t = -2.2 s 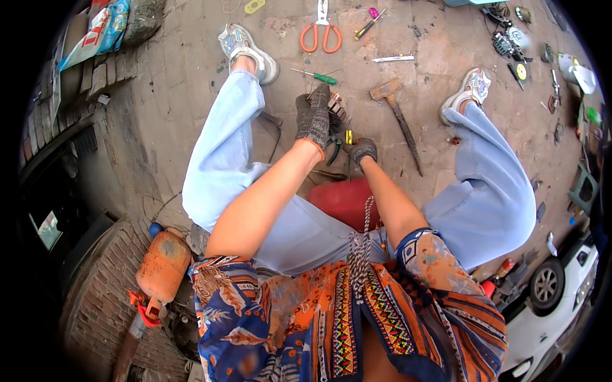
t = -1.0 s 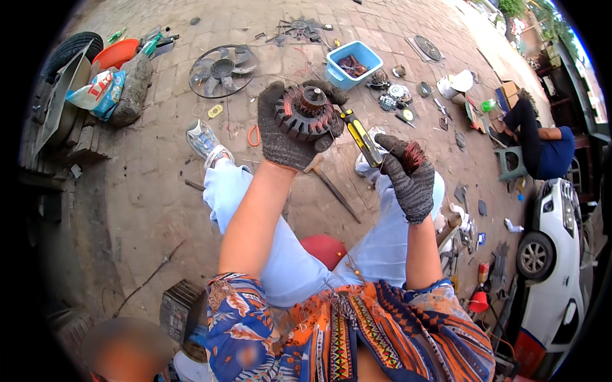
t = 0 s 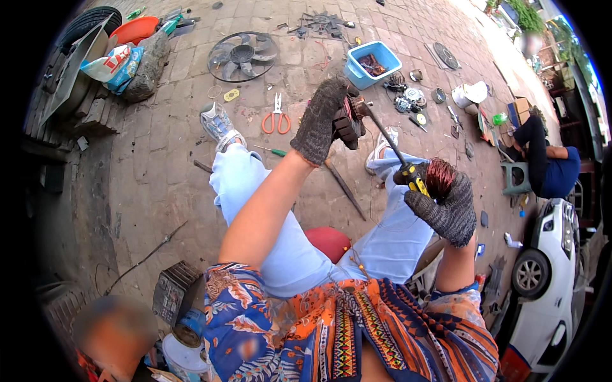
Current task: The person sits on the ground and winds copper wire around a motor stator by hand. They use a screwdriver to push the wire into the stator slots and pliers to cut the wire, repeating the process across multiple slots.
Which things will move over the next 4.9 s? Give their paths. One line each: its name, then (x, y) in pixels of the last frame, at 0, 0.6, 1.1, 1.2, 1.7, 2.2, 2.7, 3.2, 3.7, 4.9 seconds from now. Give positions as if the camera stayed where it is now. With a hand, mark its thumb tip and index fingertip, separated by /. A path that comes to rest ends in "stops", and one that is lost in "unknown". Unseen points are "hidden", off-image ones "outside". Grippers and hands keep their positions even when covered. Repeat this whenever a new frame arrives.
slotted motor armature with copper windings: (348, 117) (345, 113) (343, 110) (341, 107) (334, 112) (338, 118) (339, 118) (330, 125) (329, 116) (336, 118)
yellow and black screwdriver: (402, 164) (386, 160) (382, 159) (380, 156) (371, 155) (367, 154) (368, 161) (360, 163) (361, 153) (348, 162)
bundle of copper wire: (440, 178) (418, 169) (413, 166) (412, 163) (399, 162) (396, 165) (397, 171) (386, 172) (380, 160) (380, 152)
left hand: (337, 85)/(354, 101) (331, 75)/(351, 95) (330, 88)/(334, 87) (328, 85)/(333, 86) (309, 86)/(333, 97) (320, 85)/(347, 105) (324, 88)/(346, 102) (311, 97)/(334, 108) (307, 89)/(344, 100) (322, 101)/(336, 96)
right hand: (409, 194)/(410, 174) (393, 185)/(401, 177) (380, 177)/(395, 177) (380, 176)/(391, 172) (369, 170)/(374, 156) (367, 168)/(371, 155) (365, 175)/(369, 165) (354, 174)/(359, 163) (351, 163)/(356, 155) (363, 151)/(359, 146)

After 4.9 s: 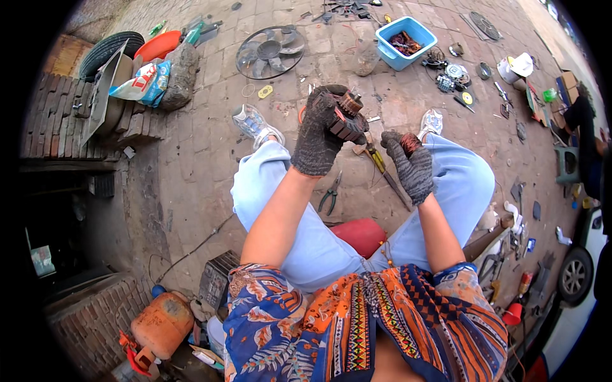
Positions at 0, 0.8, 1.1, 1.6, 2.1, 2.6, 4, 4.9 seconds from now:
slotted motor armature with copper windings: (346, 117) (335, 110) (331, 116) (358, 140) (356, 150) (359, 147) (352, 125) (345, 112)
bundle of copper wire: (409, 144) (389, 96) (398, 88) (410, 87) (423, 103) (422, 108) (392, 121) (400, 98)
left hand: (325, 101)/(345, 92) (302, 90)/(346, 96) (299, 91)/(353, 96) (356, 152)/(369, 112) (364, 177)/(367, 113) (379, 176)/(375, 109) (334, 92)/(353, 108) (316, 85)/(362, 100)
right hand: (391, 145)/(387, 139) (360, 105)/(367, 110) (369, 94)/(370, 104) (384, 97)/(377, 98) (394, 121)/(387, 111) (395, 130)/(385, 118) (372, 148)/(379, 142) (385, 112)/(377, 116)

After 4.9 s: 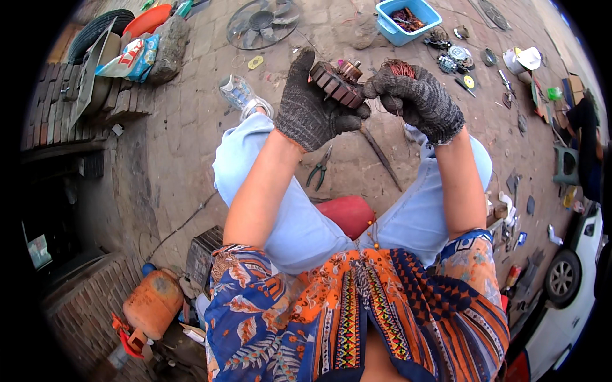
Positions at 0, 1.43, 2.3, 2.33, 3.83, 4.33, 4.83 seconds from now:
slotted motor armature with copper windings: (338, 83) (357, 84) (342, 85) (343, 85) (333, 84) (267, 67) (278, 120)
bundle of copper wire: (402, 72) (419, 75) (393, 89) (395, 89) (381, 96) (387, 75) hidden
left hand: (305, 53)/(357, 71) (338, 79)/(353, 66) (309, 75)/(343, 69) (311, 75)/(345, 68) (307, 74)/(343, 68) (238, 67)/(283, 48) (253, 112)/(285, 109)
right hand: (383, 86)/(374, 90) (397, 93)/(393, 100) (370, 115)/(371, 111) (370, 115)/(371, 111) (353, 121)/(356, 111) (371, 89)/(361, 97) (326, 142)/(324, 151)

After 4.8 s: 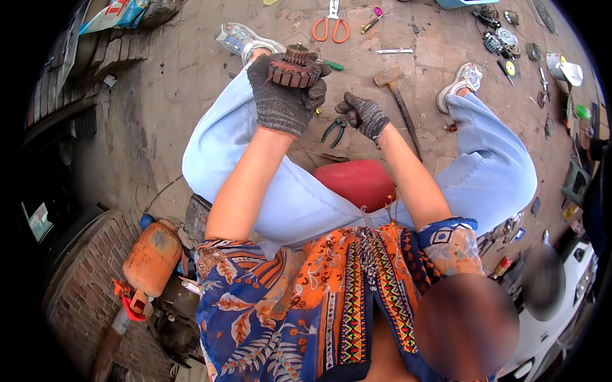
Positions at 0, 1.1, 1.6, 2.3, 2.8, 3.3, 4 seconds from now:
slotted motor armature with copper windings: (294, 69) (318, 61) (360, 45) (383, 17) (371, 12) (373, 11) (400, 29)
yellow and black screwdriver: hidden hidden (518, 136) (443, 219) (341, 230) (399, 205) (455, 185)
bundle of copper wire: hidden (371, 84) (525, 147) (481, 230) (377, 225) (434, 203) (486, 203)
left hand: (261, 57)/(303, 56) (273, 56)/(311, 42) (276, 35)/(368, 18) (327, 3)/outside outside outside outside/(439, 30)
right hand: (345, 95)/(342, 104) (351, 87)/(351, 83) (493, 148)/(489, 105) (419, 243)/(434, 210) (356, 255)/(346, 229) (409, 228)/(411, 203) (440, 215)/(448, 183)

